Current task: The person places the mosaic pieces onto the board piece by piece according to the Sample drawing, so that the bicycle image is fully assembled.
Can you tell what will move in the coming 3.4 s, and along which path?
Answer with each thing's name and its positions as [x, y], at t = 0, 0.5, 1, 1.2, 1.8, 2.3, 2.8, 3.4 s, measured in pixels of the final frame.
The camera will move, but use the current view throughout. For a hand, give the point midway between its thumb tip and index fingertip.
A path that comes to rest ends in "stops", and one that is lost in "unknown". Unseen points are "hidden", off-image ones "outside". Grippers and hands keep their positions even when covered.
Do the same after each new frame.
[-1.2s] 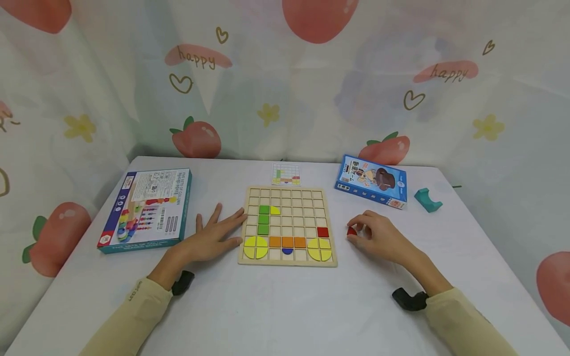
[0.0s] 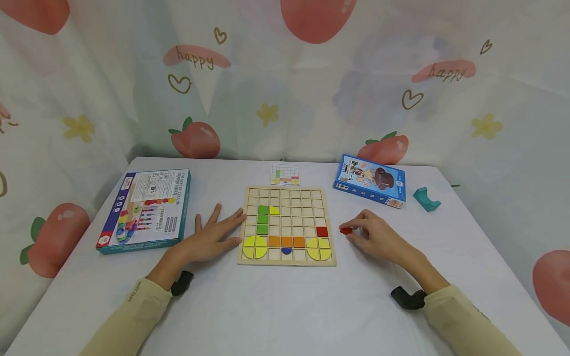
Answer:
red quarter-circle mosaic piece: [346, 230] [347, 231] [347, 230] [347, 230] [328, 227] [313, 230] [311, 231] hidden
right hand: [354, 233] [359, 231] [359, 232] [359, 231] [340, 230] [327, 231] [324, 232] unknown

